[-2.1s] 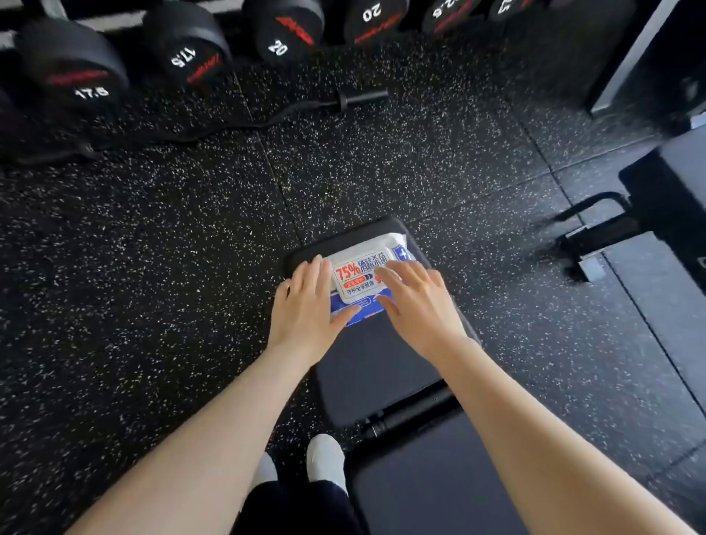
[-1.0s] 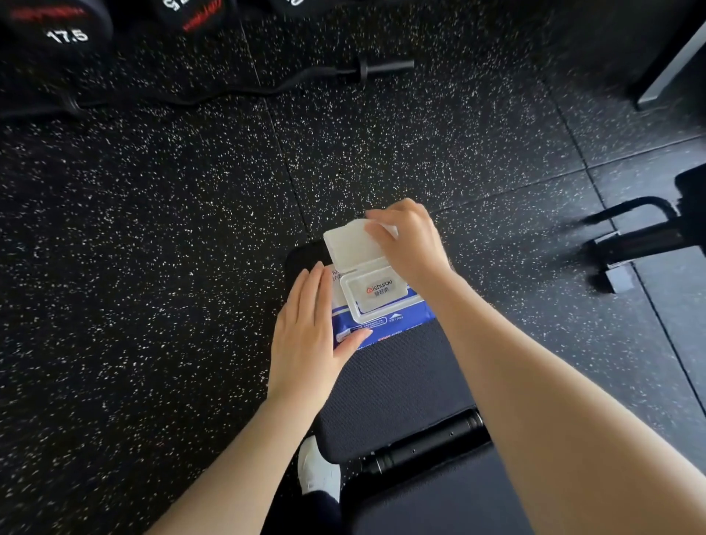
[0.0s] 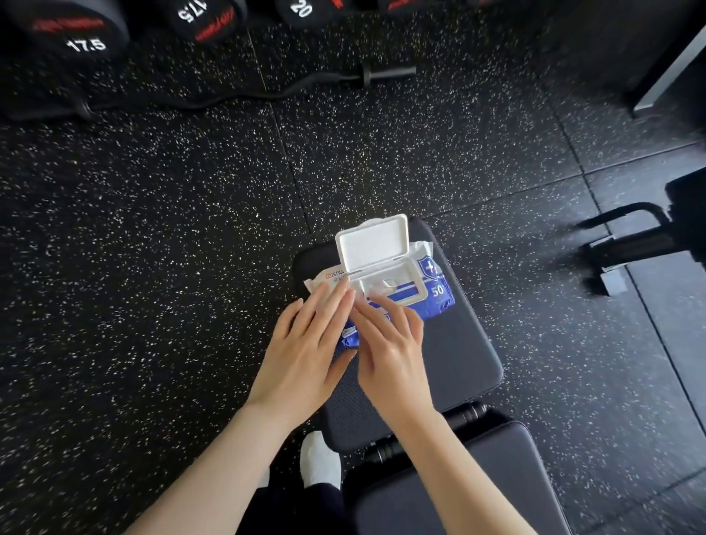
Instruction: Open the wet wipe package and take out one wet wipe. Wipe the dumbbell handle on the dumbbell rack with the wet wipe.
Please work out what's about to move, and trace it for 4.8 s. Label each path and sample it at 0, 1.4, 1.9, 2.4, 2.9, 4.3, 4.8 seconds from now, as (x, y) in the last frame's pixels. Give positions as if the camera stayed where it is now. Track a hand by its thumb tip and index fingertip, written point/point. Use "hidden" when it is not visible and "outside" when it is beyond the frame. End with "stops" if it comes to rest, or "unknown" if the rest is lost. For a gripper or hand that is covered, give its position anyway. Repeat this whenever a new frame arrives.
blue and white wet wipe package: (381, 291) (375, 298) (380, 293) (382, 302) (381, 293) (352, 365) (352, 365)
white wet wipe: hidden (425, 276) (460, 273) (449, 288) (475, 259) hidden hidden
left hand: (348, 342)/(340, 287) (353, 340)/(333, 282) (416, 340)/(390, 290) (346, 308)/(310, 255) (395, 339)/(379, 299) unknown
right hand: (369, 337)/(347, 305) (468, 283)/(468, 283) (503, 277)/(506, 282) (487, 291)/(489, 294) (522, 263)/(526, 267) unknown

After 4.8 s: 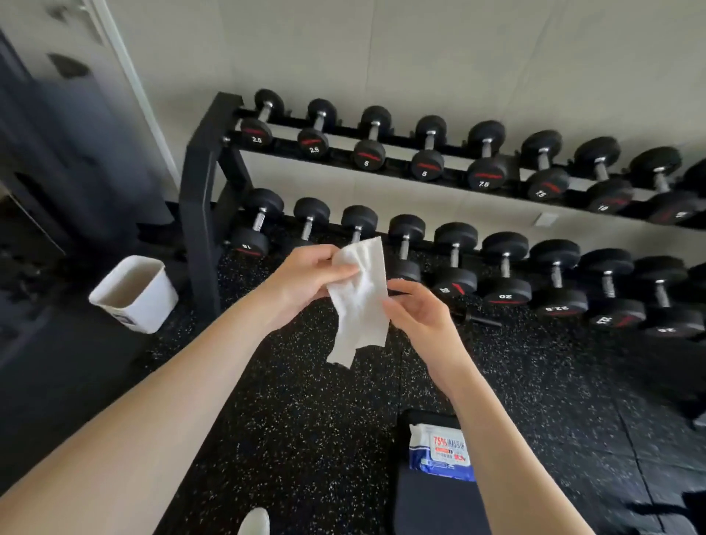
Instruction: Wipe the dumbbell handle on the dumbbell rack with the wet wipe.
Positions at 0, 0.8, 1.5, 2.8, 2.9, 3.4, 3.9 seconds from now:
white wet wipe: (360, 300) (153, 167) (210, 83) (252, 74) (261, 80) (282, 108) (270, 106)
left hand: (357, 268)/(356, 273) (129, 156)/(131, 135) (194, 73)/(192, 72) (243, 76)/(247, 69) (241, 90)/(244, 83) (258, 114)/(247, 121) (253, 111)/(251, 120)
right hand: (384, 300)/(382, 285) (176, 141)/(178, 135) (222, 70)/(222, 68) (254, 71)/(253, 69) (265, 78)/(263, 74) (283, 104)/(284, 102) (269, 104)/(269, 103)

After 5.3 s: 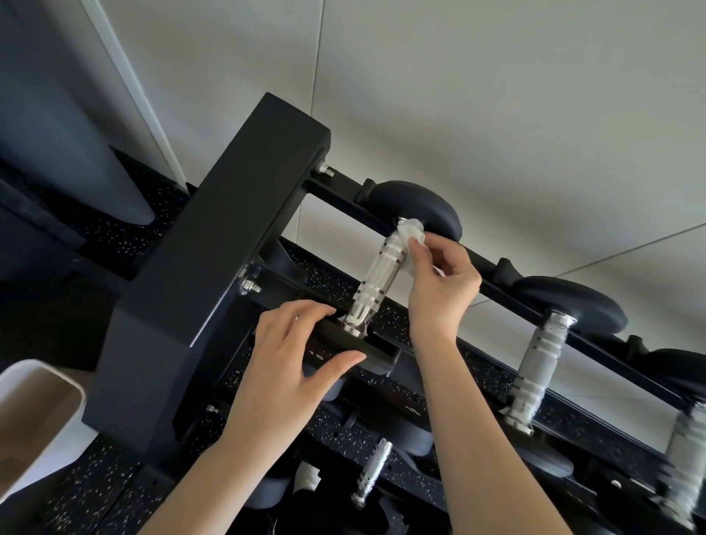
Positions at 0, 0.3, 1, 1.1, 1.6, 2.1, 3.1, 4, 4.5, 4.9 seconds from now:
white wet wipe: (410, 235) (386, 308) (419, 244) (419, 247) (380, 320) (395, 233) (363, 300) (362, 289) (438, 306) (648, 382)
left hand: (363, 351)/(343, 310) (363, 352)/(342, 313) (361, 353)/(343, 313) (361, 354)/(343, 314) (361, 354)/(340, 317) (349, 348)/(331, 307) (341, 343)/(326, 311) (340, 342)/(327, 311) (411, 358)/(391, 311) (598, 477)/(543, 400)
right hand: (416, 242)/(418, 235) (389, 303)/(392, 303) (410, 256)/(418, 252) (409, 257)/(415, 256) (379, 321)/(384, 319) (408, 234)/(398, 227) (348, 298)/(345, 286) (345, 286)/(347, 277) (436, 299)/(436, 287) (648, 373)/(646, 362)

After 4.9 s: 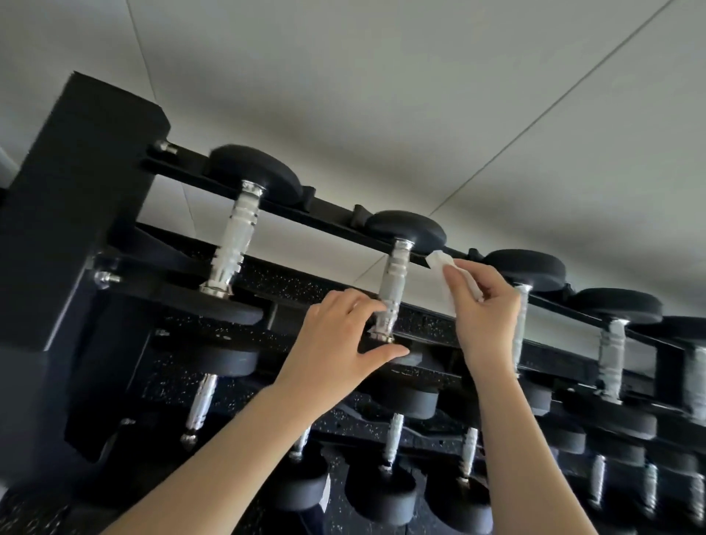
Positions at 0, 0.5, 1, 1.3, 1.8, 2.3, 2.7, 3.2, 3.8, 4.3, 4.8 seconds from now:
white wet wipe: (450, 272) (415, 250) (389, 316) (392, 325) (416, 256) (405, 291) (399, 323) (404, 292) (392, 251) (379, 296) (368, 304)
left hand: (410, 348)/(386, 309) (407, 360)/(373, 330) (402, 358)/(366, 325) (400, 358)/(368, 328) (399, 361)/(370, 330) (401, 362)/(371, 333) (401, 361)/(369, 332) (399, 360)/(369, 333) (396, 357)/(366, 332) stops
right hand: (448, 265)/(447, 258) (417, 251)/(415, 246) (392, 316)/(390, 309) (401, 324)/(395, 323) (415, 256)/(418, 255) (396, 297)/(410, 298) (395, 326)/(405, 331) (409, 289)/(404, 283) (390, 246)/(388, 237) (368, 295)/(367, 284) (361, 299)/(365, 295)

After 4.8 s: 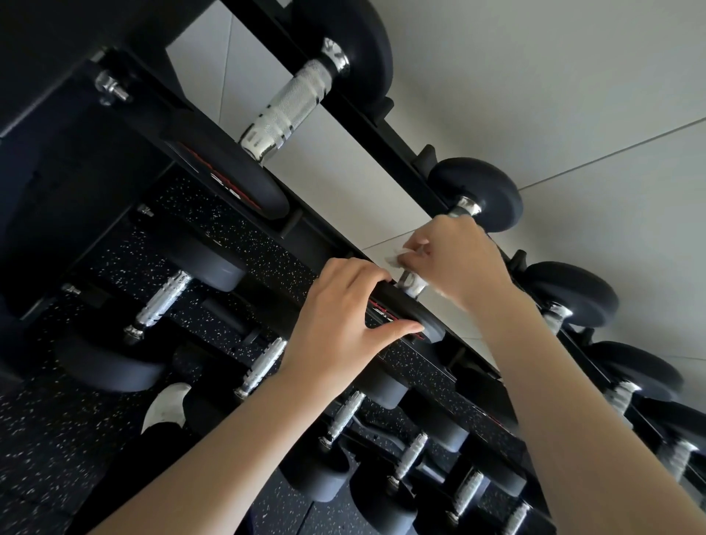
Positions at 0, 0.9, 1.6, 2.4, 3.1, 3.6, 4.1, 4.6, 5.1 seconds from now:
white wet wipe: (402, 258) (461, 229) (607, 365) (546, 333) (529, 372) (566, 326) (541, 360) (534, 385) (571, 340)
left hand: (421, 322)/(389, 284) (443, 330)/(408, 279) (565, 422)/(522, 371) (545, 433)/(509, 378) (541, 433)/(508, 377) (539, 433)/(507, 378) (542, 434)/(509, 378) stops
right hand: (398, 248)/(402, 247) (467, 225)/(465, 223) (612, 363)/(609, 363) (553, 336)/(554, 329) (530, 374)/(540, 373) (560, 325)/(567, 331) (530, 363)/(544, 372) (521, 387)/(535, 398) (573, 341)/(572, 339)

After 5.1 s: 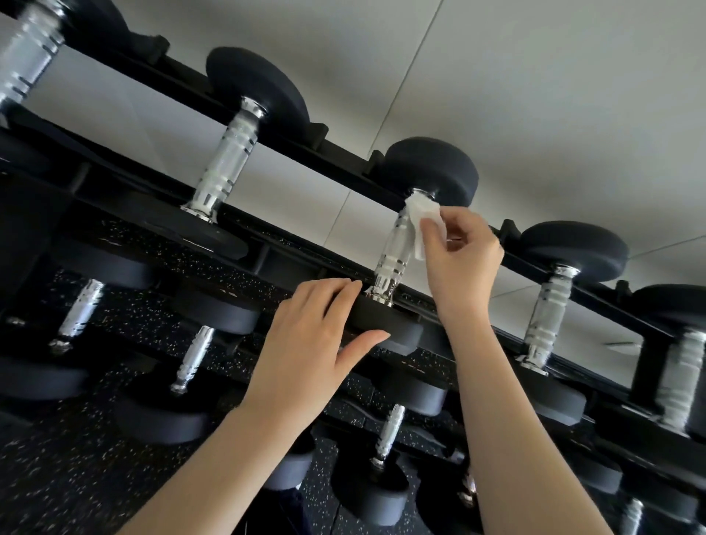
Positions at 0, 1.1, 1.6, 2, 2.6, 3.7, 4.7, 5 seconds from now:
white wet wipe: (425, 220) (369, 278) (379, 232) (390, 199) (376, 278) (495, 292) (576, 278) (568, 284)
left hand: (382, 325)/(353, 282) (379, 326)/(360, 287) (377, 323)/(353, 291) (375, 324)/(350, 292) (374, 326)/(353, 289) (461, 352)/(433, 302) (564, 397)/(519, 359) (563, 406)/(522, 358)
right hand: (428, 221)/(424, 218) (374, 281)/(371, 279) (375, 226)/(378, 218) (392, 191)/(400, 190) (358, 277)/(365, 276) (500, 293)/(499, 291) (586, 282)/(577, 279) (575, 291)/(573, 285)

